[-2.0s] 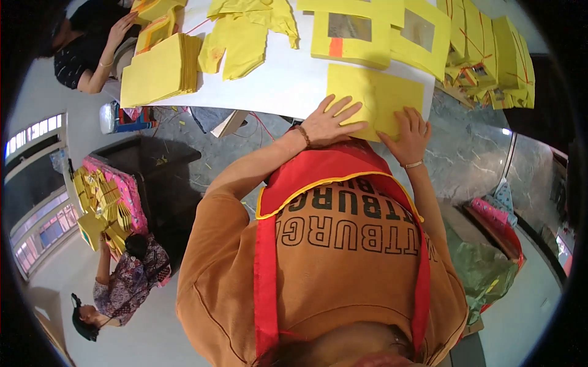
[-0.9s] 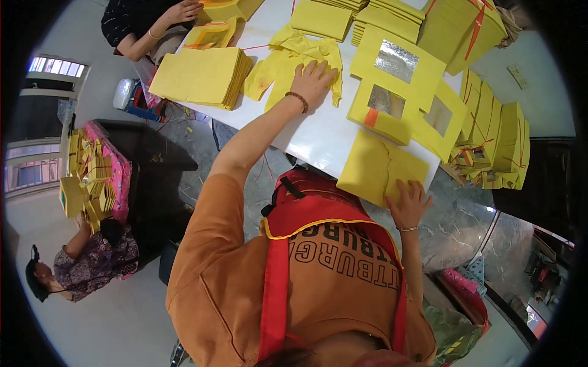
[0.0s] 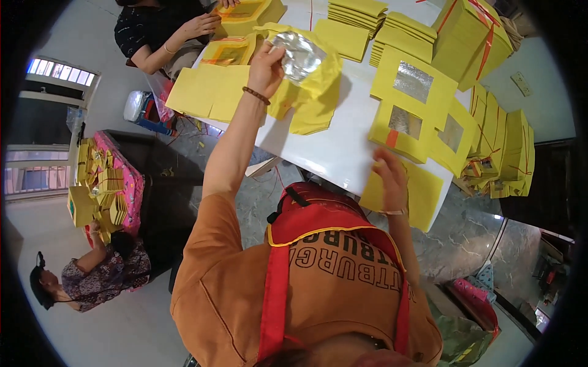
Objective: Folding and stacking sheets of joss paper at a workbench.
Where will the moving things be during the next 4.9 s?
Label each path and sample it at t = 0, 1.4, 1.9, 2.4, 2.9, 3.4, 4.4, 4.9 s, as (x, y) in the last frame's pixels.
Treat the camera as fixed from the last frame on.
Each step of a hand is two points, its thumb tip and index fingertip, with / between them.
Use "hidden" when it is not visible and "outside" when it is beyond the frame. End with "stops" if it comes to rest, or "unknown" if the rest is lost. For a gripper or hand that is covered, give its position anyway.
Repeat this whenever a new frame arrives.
torn yellow joss paper with large silver foil patch: (305, 61) (324, 157) (317, 151) (325, 151) (317, 148) (316, 147) (306, 133) (306, 133)
torn yellow joss paper half with foil: (311, 112) (311, 112) (311, 112) (311, 112) (311, 112) (311, 112) (304, 71) (332, 93)
left hand: (282, 48)/(282, 38) (290, 132)/(290, 123) (279, 138)/(276, 133) (325, 168)/(331, 152) (314, 177)/(324, 155) (298, 134)/(310, 119) (296, 91)/(294, 74) (300, 109)/(311, 105)
right hand: (379, 165)/(378, 151) (358, 159)/(356, 151) (341, 159)/(340, 147) (341, 157)/(340, 146) (324, 164)/(329, 144) (320, 166)/(329, 142) (276, 291)/(244, 273) (349, 104)/(345, 100)

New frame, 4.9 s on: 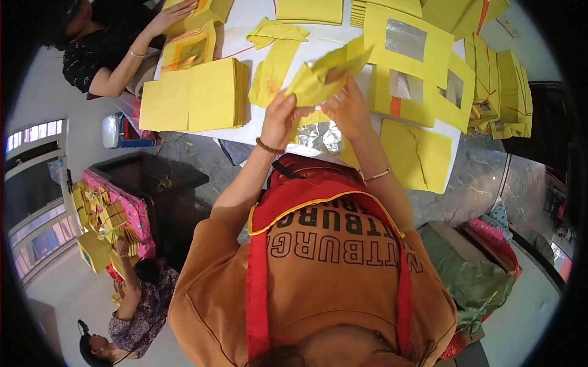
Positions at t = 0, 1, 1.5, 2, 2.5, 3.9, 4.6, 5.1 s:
torn yellow joss paper half with foil: (322, 72) (308, 84) (311, 85) (303, 68) (305, 77) (297, 99) (313, 146) (289, 81)
torn yellow joss paper half with foil and orange mark: (338, 75) (324, 93) (328, 95) (337, 89) (352, 101) (316, 87) (334, 135) (333, 136)
left hand: (289, 96)/(299, 87) (294, 125)/(295, 125) (295, 130)/(299, 128) (300, 120)/(327, 123) (293, 115)/(324, 120) (269, 113)/(274, 107) (290, 162)/(300, 146) (255, 110)/(257, 106)
right hand: (343, 79)/(336, 74) (335, 89)/(325, 86) (329, 97)/(326, 89) (333, 107)/(323, 107) (335, 110)/(331, 99) (329, 95)/(327, 84) (360, 149)/(341, 147) (339, 151)/(342, 144)

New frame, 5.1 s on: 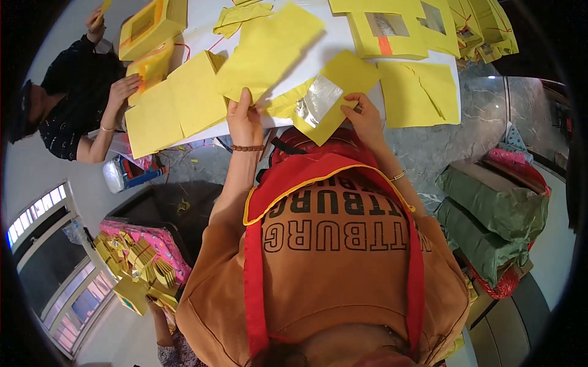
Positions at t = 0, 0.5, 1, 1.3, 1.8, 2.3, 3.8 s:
torn yellow joss paper half with foil: (268, 53) (288, 77) (290, 70) (275, 68) (286, 63) (282, 61) (283, 57)
torn yellow joss paper half with foil and orange mark: (333, 95) (322, 100) (323, 100) (322, 97) (327, 93) (332, 88) (319, 78)
left hand: (244, 93)/(245, 88) (270, 105)/(270, 104) (268, 107)/(275, 95) (257, 95)/(256, 90) (270, 96)/(249, 79) (268, 94)/(259, 81) (277, 96)/(263, 85)
right hand: (344, 108)/(343, 100) (332, 109)/(333, 94) (330, 108)/(332, 92) (331, 106)/(332, 87) (341, 101)/(344, 75) (349, 72)/(347, 65) (333, 84)/(329, 80)

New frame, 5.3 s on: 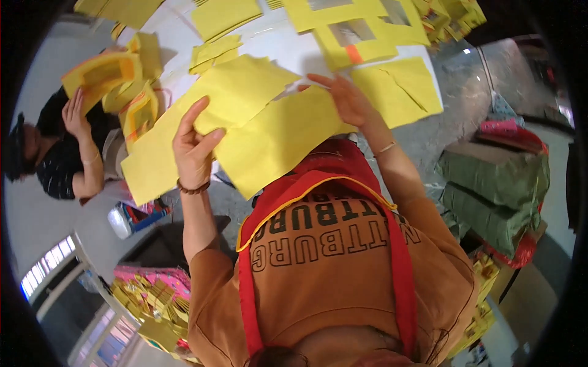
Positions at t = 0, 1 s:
torn yellow joss paper half with foil: (243, 92) (383, 83)
torn yellow joss paper half with foil and orange mark: (277, 138) (400, 136)
left hand: (222, 131)/(202, 99) (351, 123)/(339, 90)
right hand: (336, 73)/(306, 77) (424, 80)/(422, 88)

